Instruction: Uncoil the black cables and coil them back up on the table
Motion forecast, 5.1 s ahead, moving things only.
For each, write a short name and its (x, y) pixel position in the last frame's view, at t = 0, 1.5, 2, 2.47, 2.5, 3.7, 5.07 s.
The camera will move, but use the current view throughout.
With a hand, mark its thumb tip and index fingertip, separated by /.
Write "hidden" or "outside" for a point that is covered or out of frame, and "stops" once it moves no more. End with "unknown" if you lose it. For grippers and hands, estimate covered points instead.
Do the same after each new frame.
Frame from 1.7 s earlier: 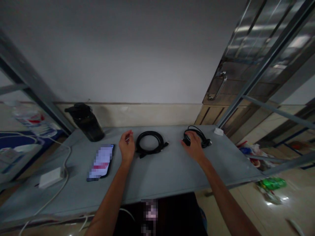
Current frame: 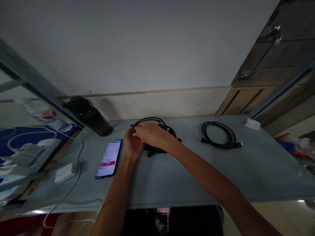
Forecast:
black cable: (149, 126) (204, 98) (203, 98) (202, 102) (201, 103) (149, 126) (156, 129)
left hand: (134, 126)/(136, 128) (128, 128)/(131, 126) (129, 128)/(131, 126) (132, 127)/(135, 125) (133, 127)/(135, 125) (138, 128)/(139, 125) (147, 135)/(144, 127)

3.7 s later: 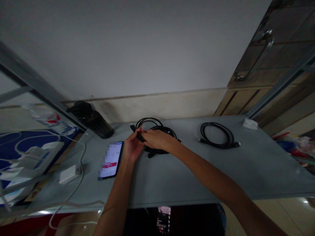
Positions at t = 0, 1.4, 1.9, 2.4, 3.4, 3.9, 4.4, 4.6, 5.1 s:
black cable: (149, 127) (156, 130) (158, 133) (159, 133) stops
black cable: (218, 135) (218, 135) (218, 135) (218, 135) (214, 134) (204, 128) (200, 128) (199, 127) (198, 125)
left hand: (139, 130)/(140, 126) (148, 136)/(144, 129) (151, 137)/(149, 130) (151, 136)/(150, 133) (141, 129)/(141, 130) (142, 129)/(142, 130) stops

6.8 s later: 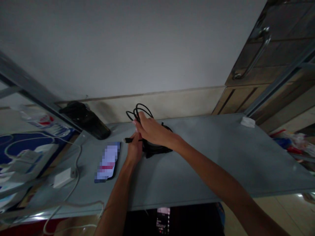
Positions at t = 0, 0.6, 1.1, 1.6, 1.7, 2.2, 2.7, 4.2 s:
black cable: (139, 119) (136, 131) (138, 129) (138, 129) (138, 130) (150, 121) (180, 108) (189, 99)
left hand: (138, 128)/(145, 132) (125, 128)/(127, 131) (125, 129)/(122, 133) (125, 129)/(123, 133) (125, 130)/(124, 132) (124, 130)/(130, 123) (121, 131)/(128, 122) (116, 133)/(120, 124)
right hand: (133, 123)/(135, 123) (134, 140)/(139, 137) (155, 132)/(151, 132) (143, 132)/(149, 126) (141, 129)/(152, 126) (161, 83)/(168, 100) (285, 52)/(258, 65) unknown

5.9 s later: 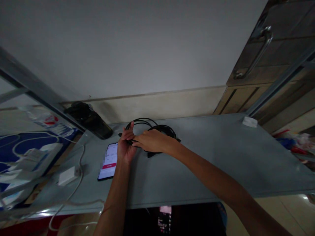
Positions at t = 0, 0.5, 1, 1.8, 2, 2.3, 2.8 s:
black cable: (141, 129) (145, 126) (150, 128) (156, 130) (157, 131) (157, 131) (157, 133)
left hand: (127, 130)/(132, 122) (127, 127)/(133, 123) (140, 130)/(139, 128) (149, 135)/(145, 129) (151, 135)/(147, 130) (150, 137)/(147, 130) (148, 135)/(147, 128)
right hand: (134, 145)/(136, 143) (143, 145)/(145, 143) (151, 139)/(151, 139) unknown

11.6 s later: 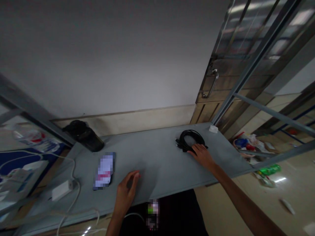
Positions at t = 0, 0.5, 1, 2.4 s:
black cable: (191, 139) (196, 134) (201, 123) (170, 162)
left hand: (139, 175)/(139, 173) (139, 177)/(139, 176) (139, 178)/(140, 176) (142, 193)/(146, 182)
right hand: (188, 151)/(190, 150) (198, 135)/(197, 139) (205, 130)/(201, 132) (173, 179)/(170, 171)

